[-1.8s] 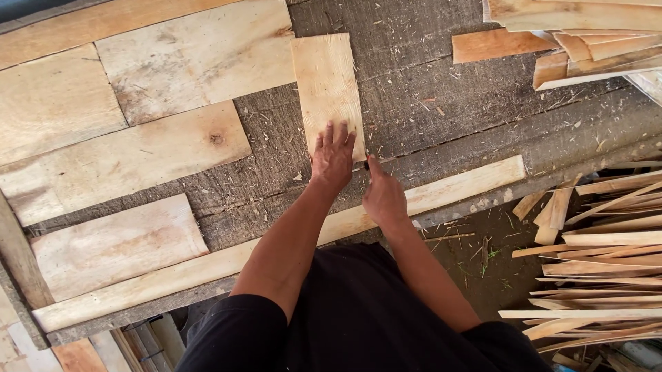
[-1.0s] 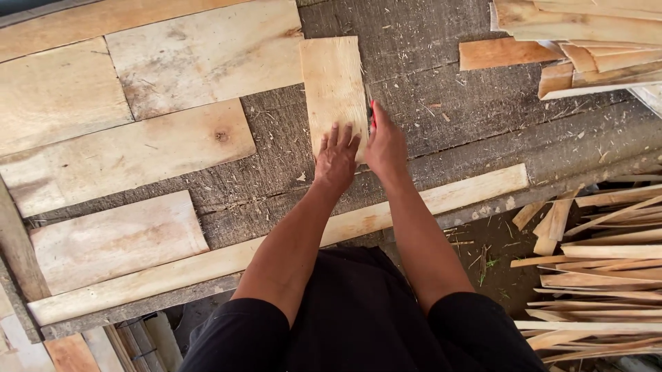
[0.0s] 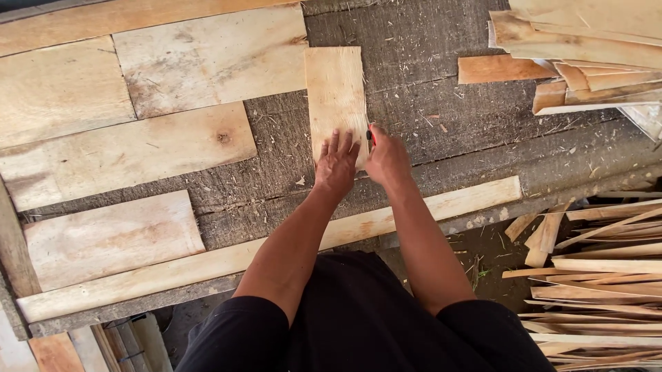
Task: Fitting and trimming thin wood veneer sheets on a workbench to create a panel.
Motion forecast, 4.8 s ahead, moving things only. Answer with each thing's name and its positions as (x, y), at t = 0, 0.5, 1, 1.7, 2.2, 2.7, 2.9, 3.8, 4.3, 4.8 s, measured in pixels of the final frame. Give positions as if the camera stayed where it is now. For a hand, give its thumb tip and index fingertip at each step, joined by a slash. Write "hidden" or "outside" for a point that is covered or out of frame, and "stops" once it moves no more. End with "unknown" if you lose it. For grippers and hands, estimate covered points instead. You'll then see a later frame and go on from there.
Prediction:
red utility knife: (370, 135) (377, 193) (433, 135) stops
short pale rectangular veneer sheet: (336, 105) (336, 105) (345, 108) (350, 103) (345, 94) (350, 91) (349, 86) (357, 90) (373, 120) (343, 105)
thin veneer sliver: hidden hidden (378, 135) (387, 117) (462, 224) hidden hidden hidden hidden hidden
left hand: (349, 168)/(356, 141) (352, 168)/(357, 140) (332, 162)/(327, 143) (328, 165)/(328, 166) (320, 154)/(328, 154) (320, 149)/(327, 155) (322, 147)/(326, 152) (351, 154)/(344, 146) (297, 150)/(303, 145) (250, 122)/(249, 111)
right hand: (374, 150)/(374, 126) (381, 207)/(381, 181) (423, 159)/(441, 131) (387, 136)/(397, 119) (471, 207)/(469, 206) (507, 183)/(519, 173) (427, 140)/(428, 127) (377, 131)/(388, 112) (422, 107)/(469, 81) (398, 104)/(397, 100)

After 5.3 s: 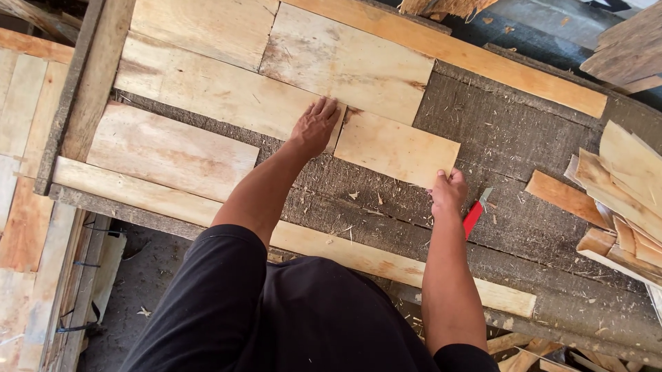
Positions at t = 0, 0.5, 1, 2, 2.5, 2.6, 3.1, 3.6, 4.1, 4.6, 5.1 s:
short pale rectangular veneer sheet: (397, 148) (393, 146) (392, 146) (392, 144) (391, 143) (392, 144) (390, 141) (388, 143) (376, 135) stops
left hand: (326, 125)/(337, 106) (338, 138)/(344, 110) (338, 147)/(347, 114) (335, 161)/(346, 111) (335, 161)/(343, 108) (335, 163)/(343, 109) (337, 147)/(344, 110) (334, 147)/(346, 109) (330, 122)/(328, 96) (329, 229)/(327, 195) (286, 233)/(284, 201)
right hand: (441, 169)/(441, 168) (437, 168)/(437, 168) (435, 168)/(436, 168) (422, 171)/(450, 163) (418, 172)/(448, 160) (418, 172)/(448, 159) (420, 170)/(449, 158) (425, 168)/(455, 158) (410, 201)/(418, 191) (365, 188)/(367, 184) (355, 200)/(353, 198)

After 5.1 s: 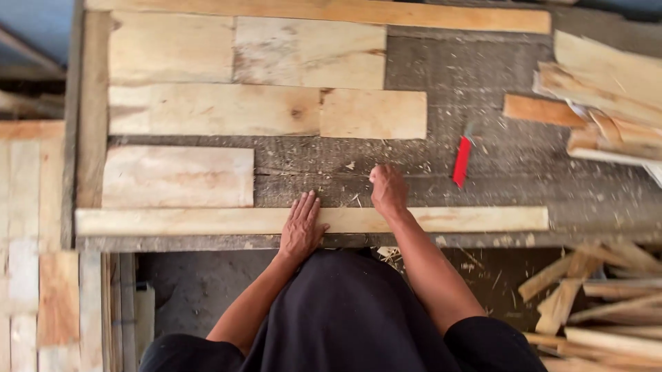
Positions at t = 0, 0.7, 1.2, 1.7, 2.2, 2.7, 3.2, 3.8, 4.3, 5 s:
stack of tan and orange veneer sheets: (610, 103) (610, 103) (610, 103) (619, 118) (644, 109) (640, 111) (630, 114) (644, 108) (638, 107) (626, 106)
left hand: (327, 225)/(316, 197) (321, 226)/(311, 198) (344, 227)/(327, 208) (380, 241)/(357, 217) (382, 240)/(354, 215) (379, 238)/(353, 213) stops
right hand: (377, 179)/(375, 177) (433, 242)/(435, 240) (513, 206)/(515, 201) (584, 135)/(590, 125) (654, 95)/(651, 95) (652, 112)/(659, 108) (597, 127)/(617, 112) (644, 105)/(660, 97) (595, 136)/(623, 115) (602, 143)/(609, 136)

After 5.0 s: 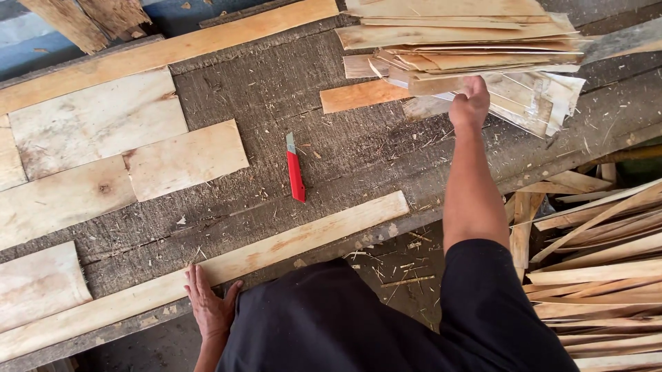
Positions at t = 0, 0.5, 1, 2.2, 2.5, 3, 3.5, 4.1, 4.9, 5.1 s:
veneer bundle with white label: (522, 101) (527, 104) (531, 105) (417, 115) (411, 118) (411, 143) stops
long narrow grainy veneer strip: hidden hidden hidden hidden hidden (438, 94) (429, 87) (507, 23) (416, 122) (413, 127)
left hand: (241, 283)/(195, 267) (244, 284)/(197, 267) (244, 285)/(195, 268) (243, 275)/(194, 257) (244, 274)/(196, 256) (247, 275)/(198, 257) (248, 277)/(199, 259) (250, 276)/(200, 260) (255, 278)/(208, 261) (256, 267)/(210, 255)
right hand: (461, 92)/(466, 82) (479, 105)/(487, 78) (478, 92)/(487, 75) (447, 95)/(434, 82) (413, 138)/(415, 84) (407, 108)/(412, 86) (419, 70)/(415, 67) (579, 14)/(580, 4) (441, 112)/(446, 100) (436, 114)/(438, 98)

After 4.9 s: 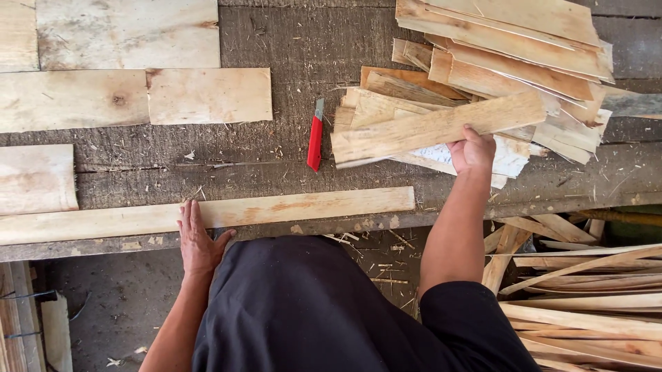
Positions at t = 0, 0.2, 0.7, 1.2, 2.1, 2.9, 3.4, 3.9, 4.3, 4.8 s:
red utility knife: (316, 137) (316, 137) (316, 137) (316, 137) (316, 137) (334, 139) (331, 126) (239, 162) (224, 156) (228, 150)
long narrow grainy veneer strip: (440, 126) (437, 130) (353, 131) (286, 127) (236, 114) (215, 144) (209, 151) (200, 159) stops
left hand: (236, 232)/(192, 201) (240, 222)/(197, 196) (305, 190)/(307, 174) (280, 188)/(282, 179) (248, 168)/(251, 161) (231, 177)/(231, 173) (228, 184)/(226, 180) (223, 188)/(221, 183) (217, 188)/(216, 186) (213, 187)/(207, 188)
right hand: (468, 124)/(475, 114) (465, 124)/(472, 108) (363, 112)/(365, 86) (298, 112)/(292, 97) (270, 153)/(269, 144) (328, 143)/(333, 125) (334, 142)/(336, 121) (232, 167)/(243, 162) (226, 169)/(231, 157) (230, 164)/(235, 149)

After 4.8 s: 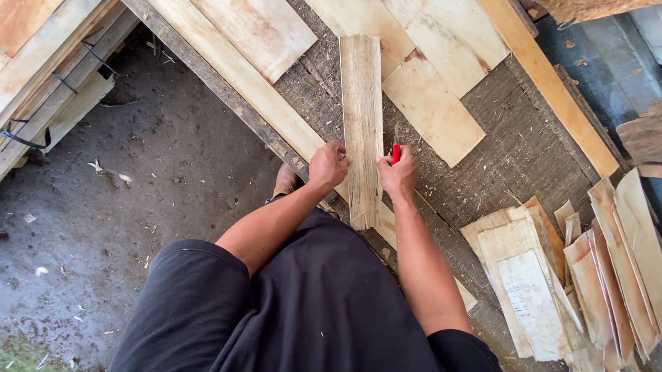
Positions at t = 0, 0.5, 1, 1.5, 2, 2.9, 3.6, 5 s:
red utility knife: (396, 154) (395, 153) (401, 148) (371, 81) (366, 69) (366, 65) (366, 68) (364, 90)
long narrow grainy veneer strip: (363, 131) (364, 131) (366, 133) (366, 138) (365, 134) (366, 132) (367, 128) (365, 112)
left hand: (350, 161)/(342, 154) (350, 157)/(343, 147) (358, 162)/(362, 123) (359, 170)/(364, 125) (356, 175)/(364, 125) (358, 175)/(358, 119) (357, 173)/(359, 117) (356, 161)/(356, 103)
right hand: (378, 159)/(393, 153) (379, 157)/(394, 153) (391, 149)/(403, 142) (373, 94)/(376, 75) (371, 84)/(373, 59) (373, 78)/(374, 54) (373, 85)/(374, 60) (367, 102)/(370, 78)

